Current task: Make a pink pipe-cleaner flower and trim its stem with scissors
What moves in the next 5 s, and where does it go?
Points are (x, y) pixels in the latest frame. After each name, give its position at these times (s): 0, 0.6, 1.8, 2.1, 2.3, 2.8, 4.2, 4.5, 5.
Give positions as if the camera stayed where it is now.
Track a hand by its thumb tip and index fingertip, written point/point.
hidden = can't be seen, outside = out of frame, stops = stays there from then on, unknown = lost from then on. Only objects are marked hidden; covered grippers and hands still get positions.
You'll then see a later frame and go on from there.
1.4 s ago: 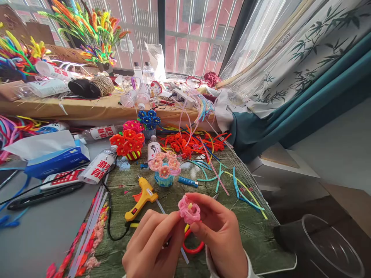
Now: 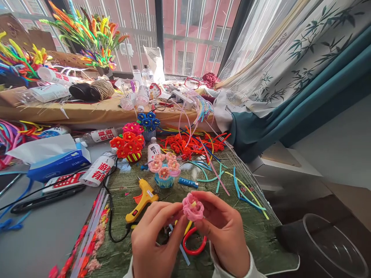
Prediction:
pink pipe-cleaner flower with stem: (193, 208) (184, 199) (189, 202) (191, 205) (193, 204) (199, 204) (200, 184) (194, 186) (172, 204)
left hand: (184, 218)/(187, 212) (185, 208)/(188, 204) (187, 207)/(181, 209) (188, 211)/(185, 208) (191, 217)/(186, 219) (186, 226)/(188, 218) (177, 224)/(178, 220) (174, 216)/(174, 212) (179, 213)/(174, 206)
right hand: (194, 222)/(195, 194) (192, 200)/(186, 197) (189, 215)/(185, 205) (188, 216)/(182, 211) (189, 213)/(187, 215) (193, 211)/(192, 215) (191, 189)/(185, 196) (185, 196)/(179, 206) (172, 214)/(174, 229)

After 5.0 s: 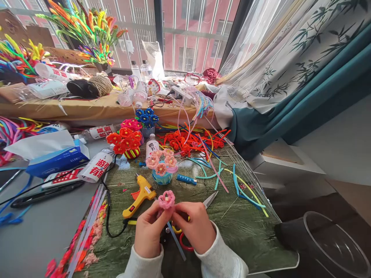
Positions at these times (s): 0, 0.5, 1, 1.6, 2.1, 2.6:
pink pipe-cleaner flower with stem: (167, 200) (165, 194) (201, 203) (207, 213) (210, 201) (231, 205)
scissors with red and yellow handles: (191, 219) (191, 219) (191, 219) (191, 219) (194, 213) (196, 208)
left hand: (173, 209)/(169, 202) (171, 204)/(165, 201) (192, 205)/(194, 205) (203, 200)/(206, 190) (211, 215)/(218, 207) (186, 215)/(190, 208)
right hand: (167, 210)/(169, 225) (208, 225)/(212, 233) (222, 198)/(217, 207) (202, 210)/(200, 209) (211, 206)/(208, 206) (235, 203)/(231, 202)

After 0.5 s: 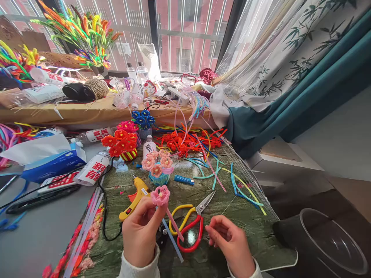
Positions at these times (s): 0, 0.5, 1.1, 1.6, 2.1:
pink pipe-cleaner flower with stem: (161, 196) (197, 204) (203, 214) (207, 202) (228, 206)
left hand: (166, 206)/(161, 203) (188, 206)/(190, 206) (199, 201)/(202, 191) (207, 216)/(214, 208) (184, 216)/(188, 209)
right hand: (205, 226)/(210, 234) (218, 198)/(214, 208) (199, 211)/(197, 210) (208, 207)/(206, 207) (232, 203)/(229, 202)

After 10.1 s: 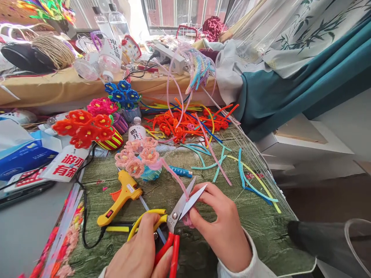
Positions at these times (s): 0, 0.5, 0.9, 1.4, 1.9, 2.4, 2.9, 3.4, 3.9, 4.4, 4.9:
pink pipe-cleaner flower with stem: (188, 218) (192, 234) (200, 230) (196, 256) outside outside outside (214, 254) outside outside (151, 205)
scissors with red and yellow handles: hidden (169, 229) (149, 245) (159, 213) (164, 215) (146, 208) (143, 215) (183, 236) (137, 213) (71, 227) (108, 229)
right hand: (192, 209)/(185, 215) (199, 222)/(193, 231) (204, 218)/(206, 228) (201, 234)/(200, 242) outside/(202, 261) outside outside (212, 243)/(215, 259) outside/(165, 257) outside (158, 207)/(156, 208)

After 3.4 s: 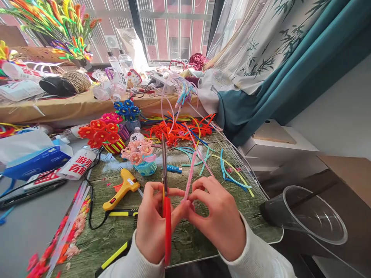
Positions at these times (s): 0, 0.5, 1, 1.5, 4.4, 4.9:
pink pipe-cleaner flower with stem: (187, 205) (149, 213) (97, 219) (146, 177) (150, 187) (154, 193)
scissors with red and yellow handles: (166, 192) (137, 174) (100, 177) (117, 193) hidden hidden
left hand: (191, 202)/(168, 196) (159, 198)/(144, 189) (107, 203)/(108, 183) (115, 207)/(108, 191) unknown
right hand: (188, 202)/(189, 209) (150, 211)/(154, 206) (100, 215)/(110, 210) (150, 178)/(149, 178) (159, 187)/(157, 191) (162, 187)/(161, 190)

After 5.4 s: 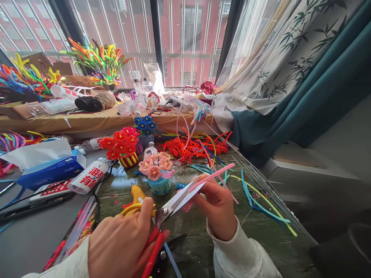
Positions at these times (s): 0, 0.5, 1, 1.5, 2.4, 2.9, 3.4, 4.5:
pink pipe-cleaner flower with stem: (187, 201) (190, 199) (190, 197) (194, 191) (195, 190) (198, 187) (199, 190) (198, 193)
scissors with red and yellow handles: hidden (170, 205) (172, 203) (179, 197) (179, 197) (180, 195) (180, 194) (183, 196)
right hand: (189, 194)/(188, 200) (193, 192)/(191, 194) (193, 191)/(191, 193) (197, 186)/(197, 188) (198, 185)/(200, 190) (209, 176)/(208, 177) (208, 178)/(204, 180) (204, 178)/(203, 182)

